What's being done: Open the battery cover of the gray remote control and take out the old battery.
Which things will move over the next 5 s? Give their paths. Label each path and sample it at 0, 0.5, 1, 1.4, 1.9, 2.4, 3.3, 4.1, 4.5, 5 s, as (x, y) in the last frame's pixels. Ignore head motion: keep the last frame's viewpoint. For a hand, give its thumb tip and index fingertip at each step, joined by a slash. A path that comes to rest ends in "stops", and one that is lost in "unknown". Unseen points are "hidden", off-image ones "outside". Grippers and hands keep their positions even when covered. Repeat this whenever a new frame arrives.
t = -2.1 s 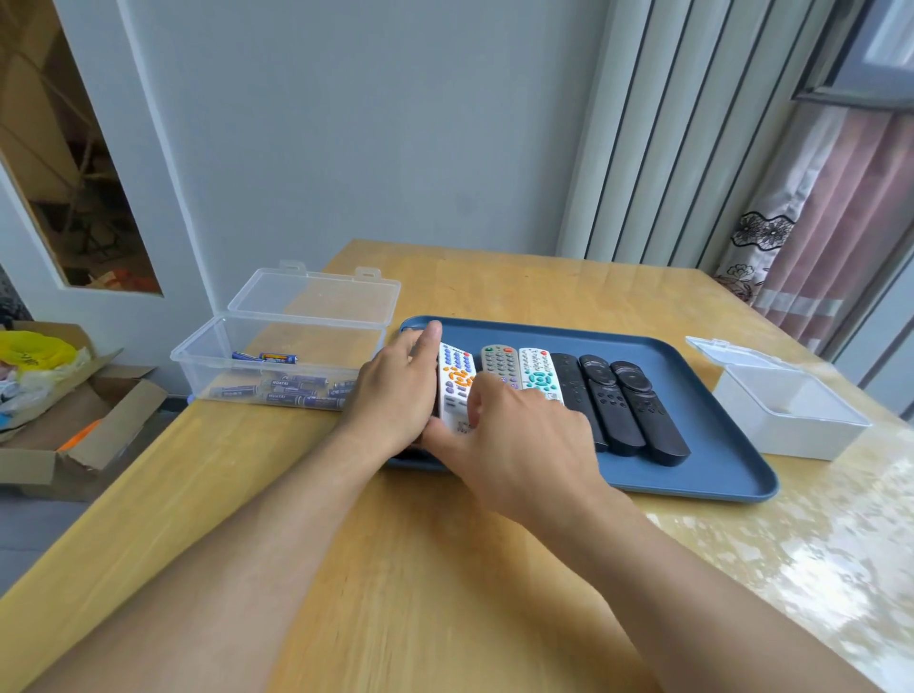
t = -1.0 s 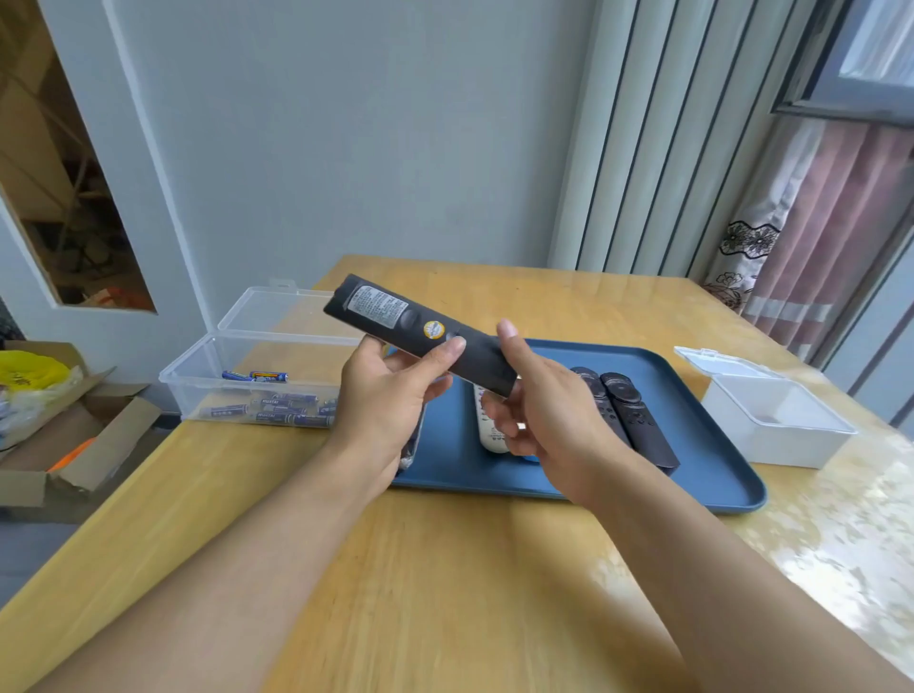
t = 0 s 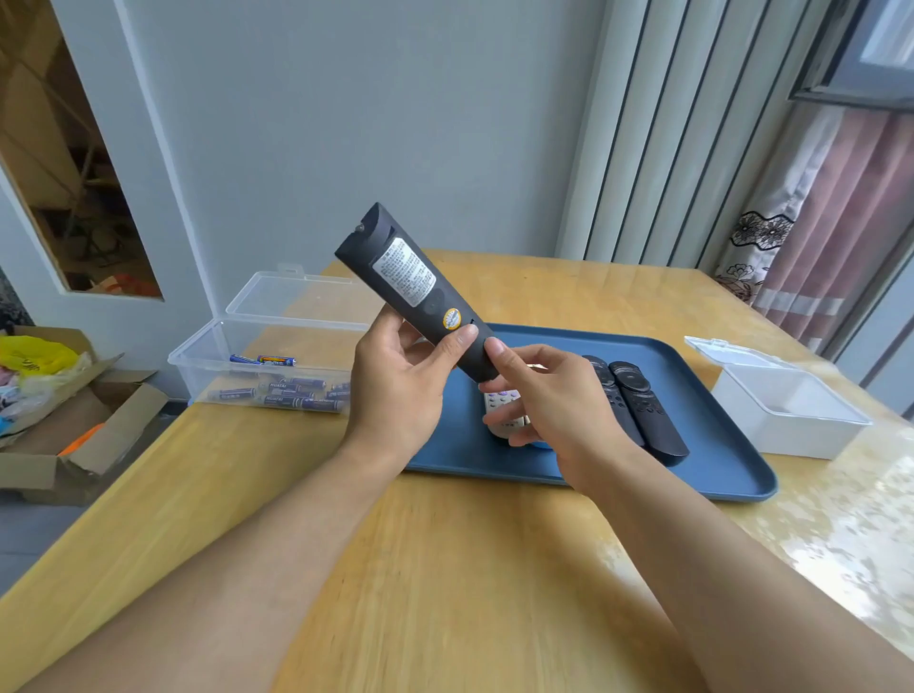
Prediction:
white-faced remote with black back: (421, 294) (385, 310) (429, 319) (438, 320) (439, 319) (431, 311) (437, 324) (455, 333) (461, 345) (451, 338)
plain black battery cover: (476, 357) (489, 449) (472, 538) stops
blue battery: hidden (441, 359) (443, 374) (445, 377) (449, 380) (444, 379) (449, 375) (446, 380) (453, 391) (453, 395)
left hand: (469, 330)/(451, 315) (407, 299)/(400, 280) (434, 304)/(438, 279) (411, 297)/(464, 314) (414, 302)/(465, 319) (403, 295)/(452, 309) (421, 301)/(465, 322) (446, 305)/(477, 328) (457, 321)/(482, 341) (441, 309)/(477, 333)
right hand: (490, 338)/(488, 363) (479, 426)/(506, 438) (458, 507)/(490, 484) (441, 393)/(437, 363) (441, 396)/(440, 355) (432, 407)/(430, 350) (432, 402)/(445, 359) (442, 409)/(434, 404) (453, 427)/(439, 418) (455, 421)/(437, 397)

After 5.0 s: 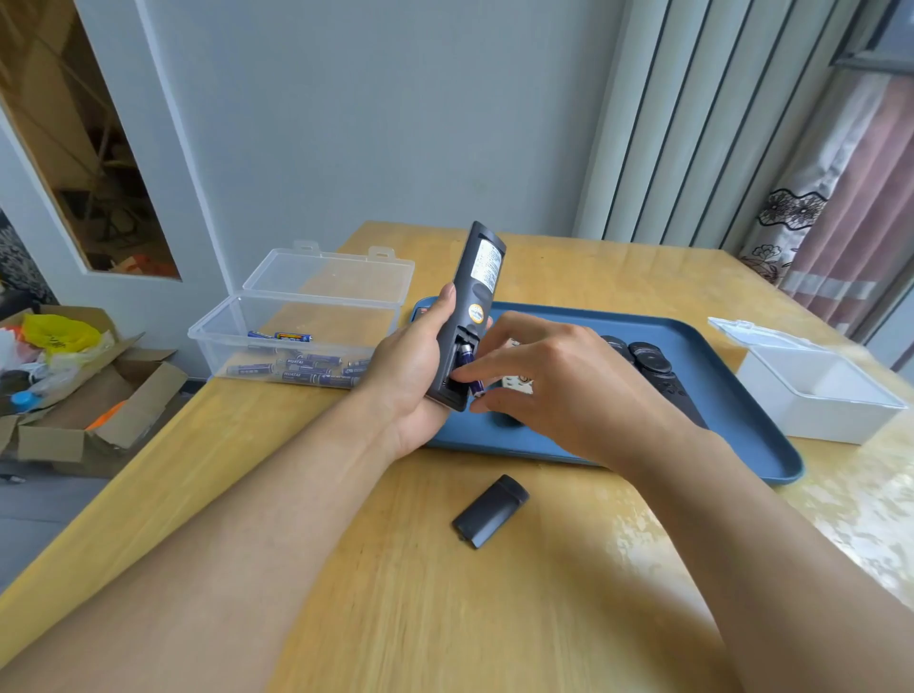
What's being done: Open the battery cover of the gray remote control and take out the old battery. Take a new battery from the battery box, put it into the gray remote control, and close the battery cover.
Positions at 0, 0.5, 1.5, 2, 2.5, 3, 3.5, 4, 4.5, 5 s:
white-faced remote with black back: (468, 314) (485, 316) (506, 328) (464, 337) (489, 343) (470, 393) stops
left hand: (459, 284)/(495, 309) (472, 288)/(513, 310) (505, 325)/(529, 310) (466, 319)/(487, 324) (427, 285)/(445, 309) (397, 276)/(409, 284) (220, 294)/(196, 256) (209, 324)/(215, 272) (208, 321)/(221, 267) (215, 331)/(230, 282)
right hand: (472, 398)/(454, 374) (595, 275)/(589, 305) (785, 389)/(778, 376) (504, 404)/(498, 353) (509, 367)/(505, 339) (466, 463)/(473, 426) (403, 334)/(382, 329) (385, 321)/(351, 349) (375, 321)/(356, 350) (335, 376)/(352, 364)

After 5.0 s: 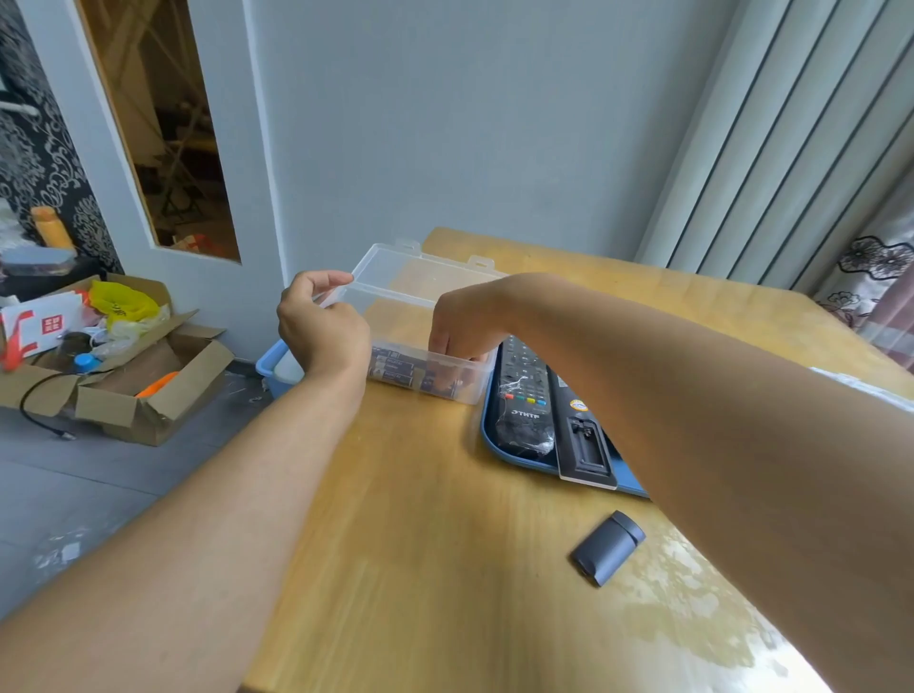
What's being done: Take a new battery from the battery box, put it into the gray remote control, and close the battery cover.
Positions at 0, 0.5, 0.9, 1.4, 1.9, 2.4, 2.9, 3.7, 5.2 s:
white-faced remote with black back: (581, 429) (581, 429) (581, 429) (611, 402) (615, 284) (606, 296) (610, 300) (626, 322) (586, 317)
blue battery: hidden (484, 295) (697, 322) (685, 328) (686, 304) (642, 323) (661, 332) (626, 380) (605, 376)
blue battery: hidden (502, 285) (706, 357) (696, 367) (700, 361) (705, 355) (716, 360) hidden (661, 335)
left hand: (323, 327)/(346, 281) (332, 307)/(331, 253) (646, 409)/(596, 381) (625, 451)/(574, 406) (619, 348)/(594, 305) (626, 361)/(611, 308) (596, 312)/(608, 300) (622, 333)/(637, 335) (603, 339)/(608, 330)
right hand: (435, 384)/(446, 373) (494, 317)/(493, 289) (693, 330)/(689, 309) (686, 330)/(675, 310) (696, 315)/(666, 299) (660, 330)/(639, 314) (671, 327)/(673, 322) (620, 366)/(639, 342) (665, 330)/(671, 319)

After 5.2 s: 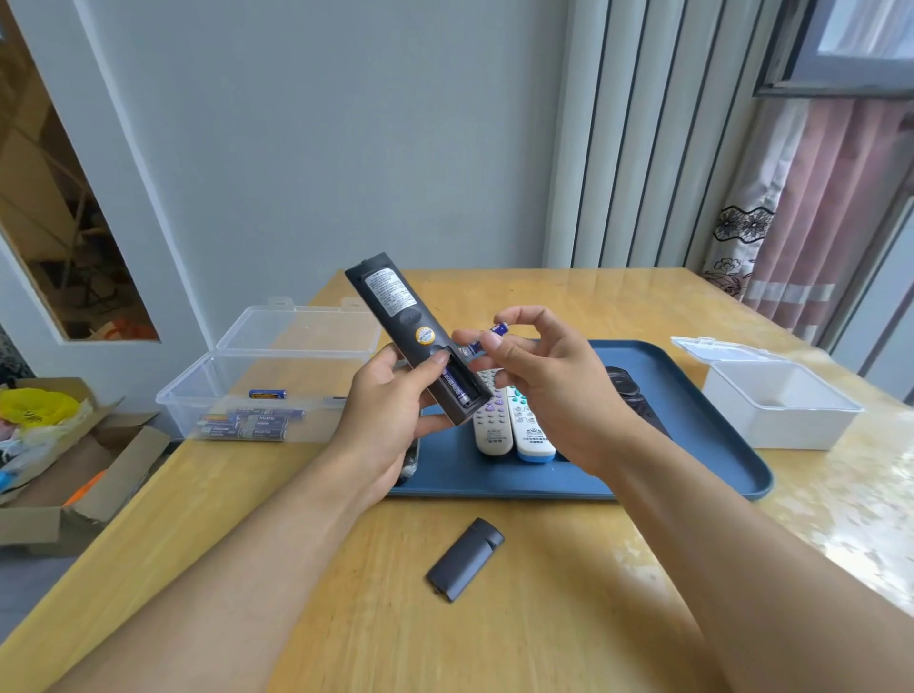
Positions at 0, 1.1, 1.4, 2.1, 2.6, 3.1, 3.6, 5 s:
white-faced remote with black back: (420, 337) (383, 324) (409, 333) (393, 330) (393, 331) (381, 322) (408, 321) (470, 361)
plain black battery cover: (464, 559) (464, 559) (464, 559) (464, 559) (454, 552) (469, 378) (451, 374) hidden
blue battery: (456, 389) (430, 377) (437, 384) (430, 379) (436, 376) (427, 365) hidden hidden
blue battery: (486, 340) (440, 369) (447, 378) (440, 374) (444, 370) (432, 353) hidden hidden
left hand: (443, 354)/(452, 344) (425, 349)/(421, 342) (437, 357)/(439, 349) (424, 347)/(422, 339) (428, 349)/(427, 338) (420, 335)/(421, 325) (450, 356)/(441, 334) (426, 404)/(407, 333)
right hand: (484, 335)/(494, 323) (450, 390)/(451, 370) (444, 404)/(470, 376) (444, 435)/(470, 411) (465, 566)/(472, 521) (464, 384)/(480, 376) (463, 384)/(476, 374) (481, 375)/(476, 344)

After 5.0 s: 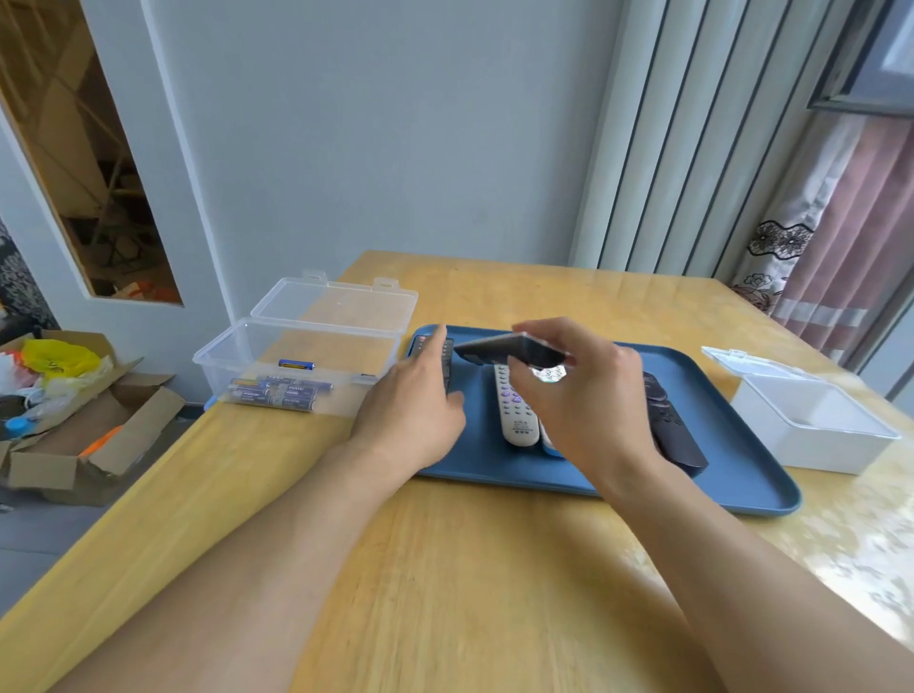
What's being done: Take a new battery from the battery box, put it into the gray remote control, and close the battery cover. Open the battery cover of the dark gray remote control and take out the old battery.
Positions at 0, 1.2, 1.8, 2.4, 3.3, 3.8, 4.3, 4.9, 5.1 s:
white-faced remote with black back: (510, 350) (480, 397) (481, 429) stops
gray remote with rounded black back: (516, 406) (516, 406) (513, 405) (541, 311) (504, 328) (514, 334) (512, 337) (464, 322) (471, 323)
black battery cover with white label: hidden hidden hidden hidden (489, 366) (492, 375) (494, 382) (479, 506) (486, 508)
left hand: (455, 390)/(441, 317) (481, 392)/(477, 365) (462, 393)/(481, 380) (467, 359)/(481, 357) (481, 336)/(502, 315) (489, 341)/(504, 319) (484, 347)/(511, 335) (445, 332)/(471, 326) (450, 336)/(476, 331)
right hand: (516, 365)/(515, 334) (529, 399)/(518, 414) (462, 438)/(523, 429) (552, 331)/(573, 352) (510, 337)/(504, 327) (507, 337)/(513, 337) (502, 346)/(523, 343) (476, 489)/(490, 469) (479, 502)/(496, 480)

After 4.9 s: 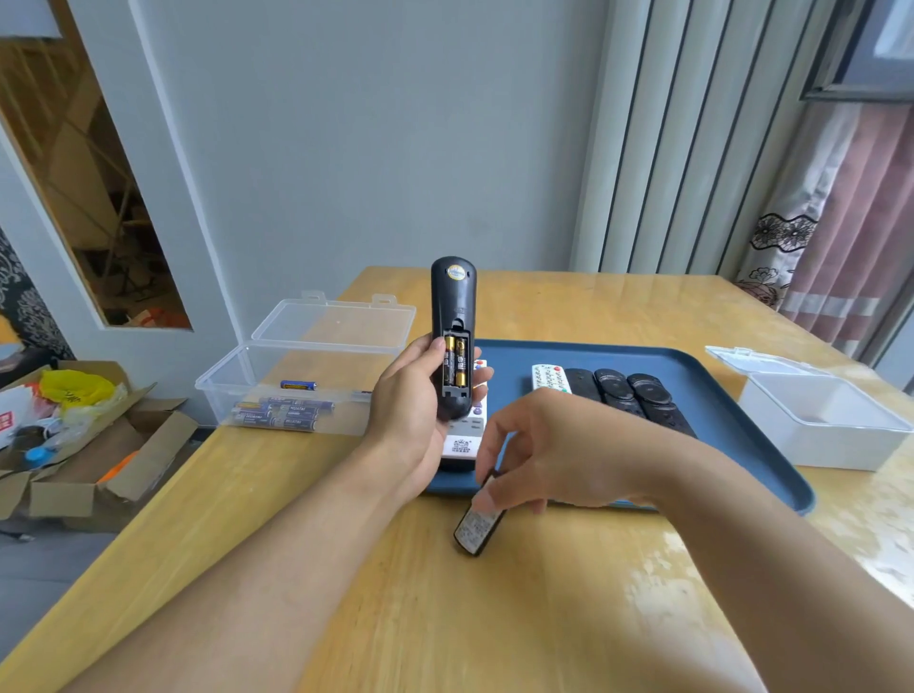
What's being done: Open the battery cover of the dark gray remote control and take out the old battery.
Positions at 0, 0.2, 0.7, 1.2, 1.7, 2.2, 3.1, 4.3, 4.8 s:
gray remote with rounded black back: (454, 337) (461, 338) (470, 342) (484, 351) (490, 345) (493, 339) (483, 351) (477, 367) (508, 370)
black battery cover with white label: (480, 522) (487, 523) (503, 535) stops
black and gold battery: (460, 363) (470, 365) (477, 369) (489, 376) (495, 369) (502, 363) hidden hidden hidden
black and gold battery: (448, 361) (457, 363) (466, 368) (477, 374) hidden hidden (478, 380) (545, 350) hidden
left hand: (440, 346)/(466, 339) (446, 349)/(472, 343) (451, 344)/(479, 335) (469, 346)/(486, 331) (475, 343)/(487, 310) (489, 343)/(498, 304) (470, 338)/(499, 344) (463, 354)/(499, 358) (499, 350)/(534, 352)
right hand: (475, 504)/(489, 483) (479, 517)/(497, 494) (489, 364)/(481, 348) (488, 376)/(479, 351) (491, 364)/(499, 344) (493, 361)/(502, 356) (478, 385)/(463, 378) (533, 335)/(536, 343) (670, 306)/(670, 325)

